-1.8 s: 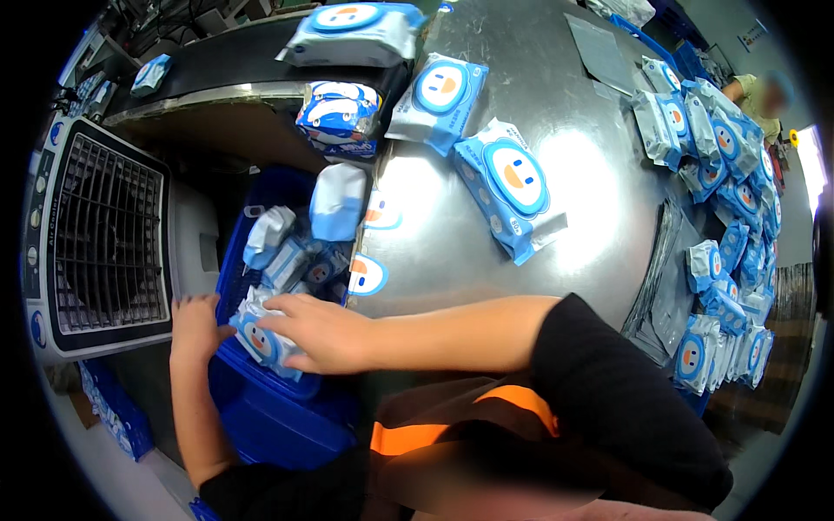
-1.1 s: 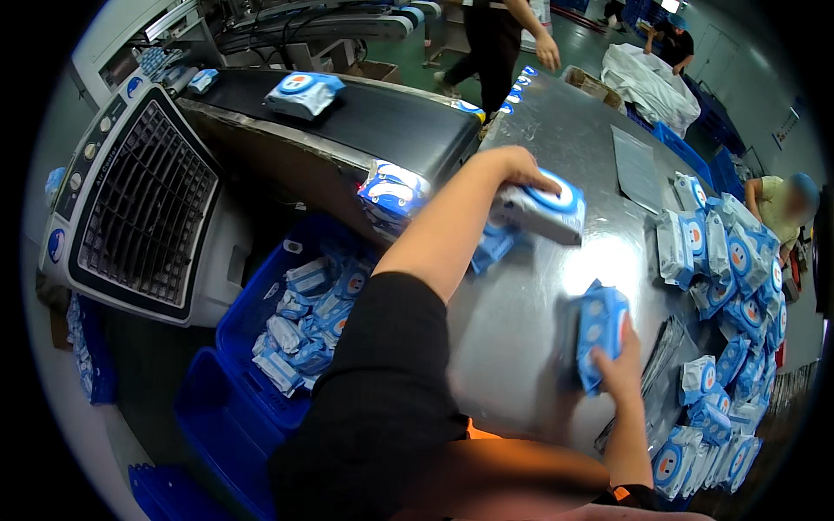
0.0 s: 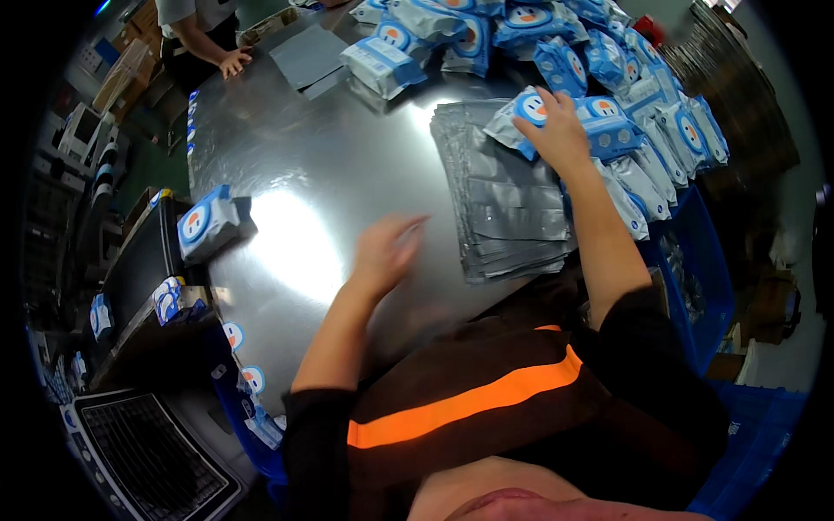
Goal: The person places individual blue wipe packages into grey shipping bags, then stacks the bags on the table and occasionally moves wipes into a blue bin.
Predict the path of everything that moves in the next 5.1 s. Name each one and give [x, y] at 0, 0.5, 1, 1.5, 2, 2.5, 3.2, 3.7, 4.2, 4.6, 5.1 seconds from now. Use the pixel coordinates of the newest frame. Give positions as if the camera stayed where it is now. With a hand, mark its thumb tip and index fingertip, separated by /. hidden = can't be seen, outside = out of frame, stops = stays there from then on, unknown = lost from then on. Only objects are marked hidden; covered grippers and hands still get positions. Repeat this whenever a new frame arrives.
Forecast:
blue and white wipe pack: [521, 121] [487, 144] [556, 233] [528, 252] [517, 263] [515, 281] hidden hidden hidden hidden hidden
stack of grey shipping bags: [502, 193] [471, 208] [431, 188] stops
grey shipping bag: hidden hidden [474, 173] [477, 173] [483, 167] [491, 190] [487, 200] [480, 189] [477, 204] [486, 195] [467, 179]
left hand: [412, 233]/[416, 215] [496, 263]/[480, 218] [483, 252]/[487, 231] [468, 225]/[468, 219] [467, 241]/[458, 235] [466, 260]/[458, 259] [457, 260]/[447, 263] [449, 255]/[452, 273] [421, 258]/[425, 247] [451, 243]/[467, 225] [433, 206]/[425, 189]
right hand: [513, 121]/[535, 92] [476, 183]/[486, 132] [593, 275]/[569, 206] [545, 302]/[531, 267] [542, 230]/[548, 214] [542, 265]/[542, 265] [548, 263]/[553, 261] [471, 273]/[477, 266] [644, 321]/[646, 309] [533, 236]/[528, 234] [498, 188]/[504, 186]

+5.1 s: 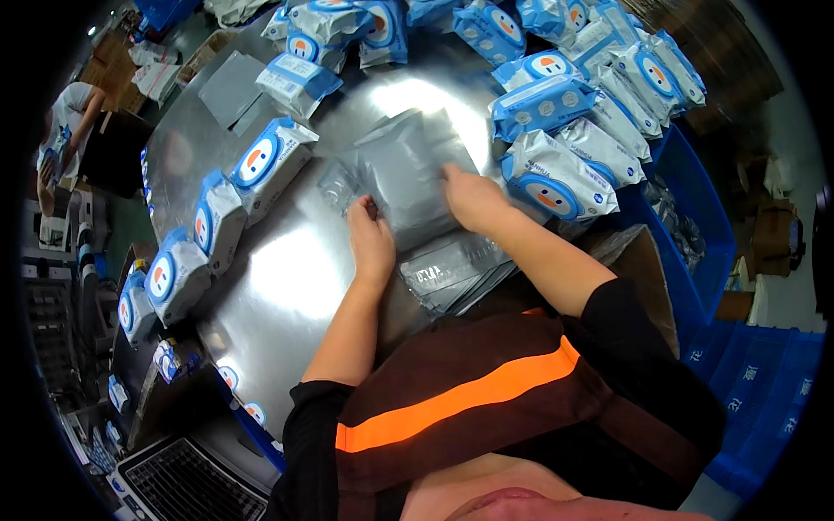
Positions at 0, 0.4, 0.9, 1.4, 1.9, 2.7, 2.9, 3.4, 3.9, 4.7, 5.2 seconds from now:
blue and white wipe pack: [272, 164] [272, 164] [272, 164] [274, 150] [376, 188] [480, 263] [473, 252] [452, 259] [467, 258] [467, 258] [474, 268]
grey shipping bag: [404, 178] [503, 179] hidden hidden hidden hidden hidden hidden hidden hidden hidden
grey shipping bag: hidden hidden hidden hidden hidden [417, 179] [410, 171] [414, 168] [415, 168] [428, 189] [415, 197]
left hand: [377, 215]/[365, 199] [368, 220]/[369, 213] [427, 236]/[422, 213] [432, 232]/[429, 212] [425, 232]/[421, 212] [419, 221]/[417, 217] [417, 228]/[418, 218] [387, 240]/[375, 212] [387, 228]/[386, 216] [405, 248]/[395, 237] [414, 259]/[391, 240]
right hand: [435, 183]/[445, 176] [565, 194]/[542, 160] [534, 169]/[541, 131] [313, 150]/[270, 119] [442, 205]/[425, 130] [509, 289]/[502, 242] [479, 283]/[488, 224] [476, 224]/[489, 192] [469, 190]/[460, 184] [498, 225]/[495, 220] [480, 222]/[479, 211]

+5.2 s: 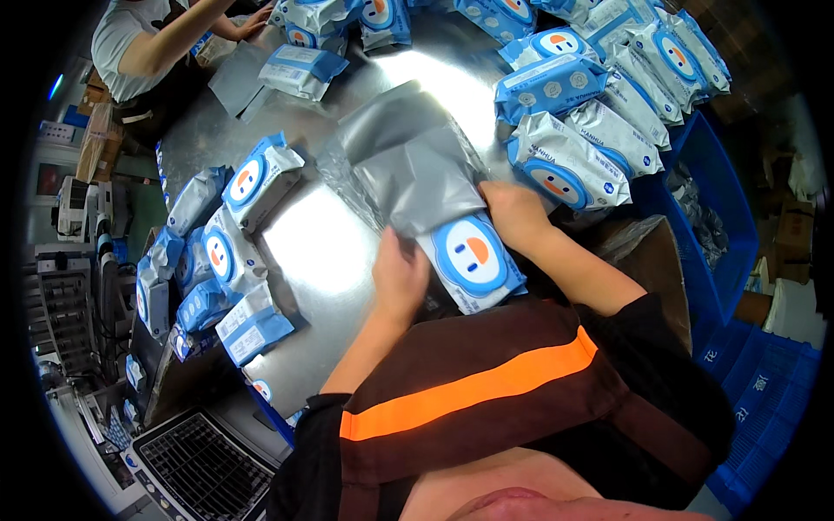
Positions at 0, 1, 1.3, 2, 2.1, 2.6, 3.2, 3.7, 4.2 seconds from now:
grey shipping bag: [420, 182] [423, 186] [426, 185] [421, 174] [413, 174] [416, 178] [416, 170] [400, 155] [594, 166]
left hand: [418, 246]/[395, 226] [436, 269]/[423, 267] [417, 261]/[406, 266] [410, 236]/[411, 252] [410, 239]/[416, 257] [396, 238]/[402, 257] [397, 247]/[407, 219] [381, 199]/[370, 174] [410, 220]/[400, 197]
right hand: [487, 210]/[486, 198] [500, 235]/[501, 230] [507, 223]/[517, 220] [434, 238]/[441, 226] [427, 250]/[431, 234] [583, 263]/[583, 258] [490, 201]/[483, 198] [418, 164]/[445, 139] [671, 190]/[654, 159]

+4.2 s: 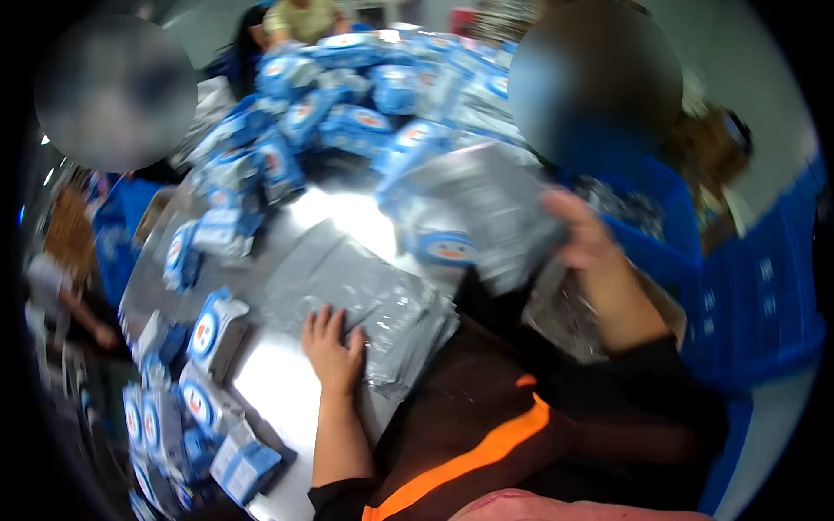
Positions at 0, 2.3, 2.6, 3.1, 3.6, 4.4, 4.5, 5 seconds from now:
left hand: [357, 330]/[341, 313] [343, 315]/[332, 296] [340, 313]/[326, 295] [353, 321]/[314, 298] [359, 310]/[320, 300] stops
right hand: [552, 192]/[530, 181] [380, 335]/[361, 275] [378, 336]/[361, 276] [374, 309]/[356, 274] [347, 288]/[340, 284] [344, 282]/[342, 282] [343, 283]/[341, 283] [343, 297]/[336, 297]

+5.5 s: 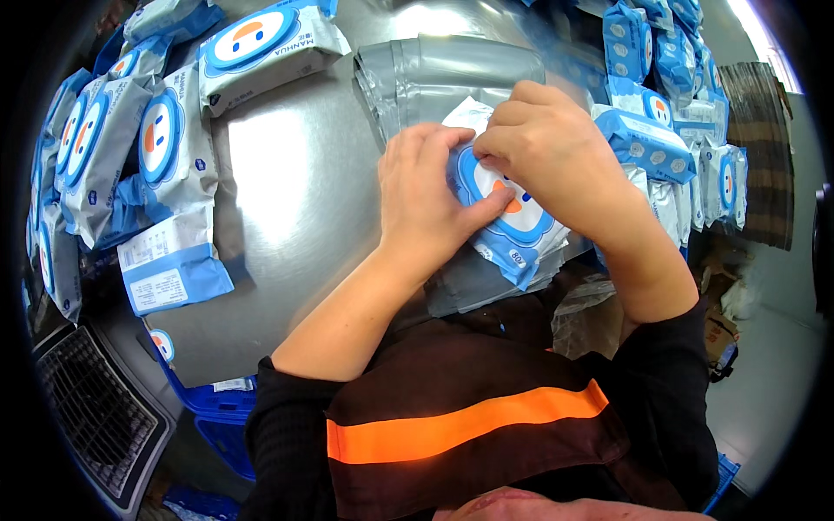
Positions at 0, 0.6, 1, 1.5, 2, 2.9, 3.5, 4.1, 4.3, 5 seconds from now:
left hand: [493, 188]/[468, 137] [494, 190]/[465, 138] [479, 176]/[461, 138] [485, 156]/[461, 145] [465, 145]/[449, 146] [460, 149]/[452, 139] [474, 169]/[439, 143] [440, 135]/[436, 120] [465, 167]/[434, 120] [501, 217]/[456, 123]
right hand: [501, 159]/[500, 155] [528, 157]/[523, 143] [519, 168]/[514, 144] [515, 173]/[535, 120] [516, 177]/[539, 127] [530, 154]/[520, 127] [521, 163]/[518, 140] [515, 169]/[521, 147] [523, 169]/[523, 151] [480, 154]/[496, 150]

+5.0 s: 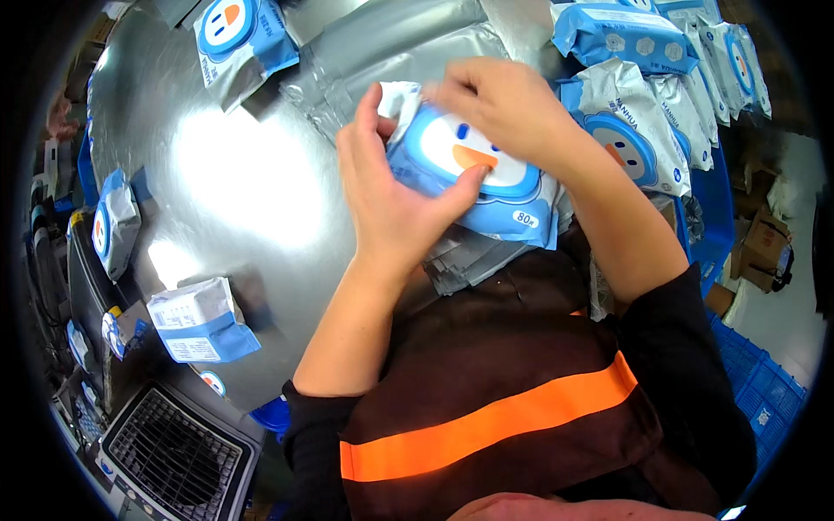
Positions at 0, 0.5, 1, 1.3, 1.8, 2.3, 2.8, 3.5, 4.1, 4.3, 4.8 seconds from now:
blue and white wipe pack: [472, 165] [473, 169] [471, 154] [553, 101] [577, 221] [577, 224] [608, 218] [588, 225] [538, 194] [533, 191] [529, 194]
left hand: [475, 169]/[378, 89] [468, 172]/[367, 92] [345, 142]/[326, 112] [429, 199]/[424, 164] [444, 180]/[439, 168] [455, 186]/[447, 172] [436, 158]/[432, 154] [438, 169]/[436, 158] [424, 165]/[429, 156] [428, 169]/[426, 161] [431, 155]/[428, 146]
right hand: [426, 109]/[454, 96] [407, 104]/[448, 97] [496, 215]/[533, 99] [557, 179]/[635, 76] [598, 275]/[606, 178] [596, 267]/[608, 187] [626, 289]/[636, 181] [625, 298]/[635, 175] [569, 246]/[582, 155] [562, 240]/[573, 155] [534, 203]/[541, 141]

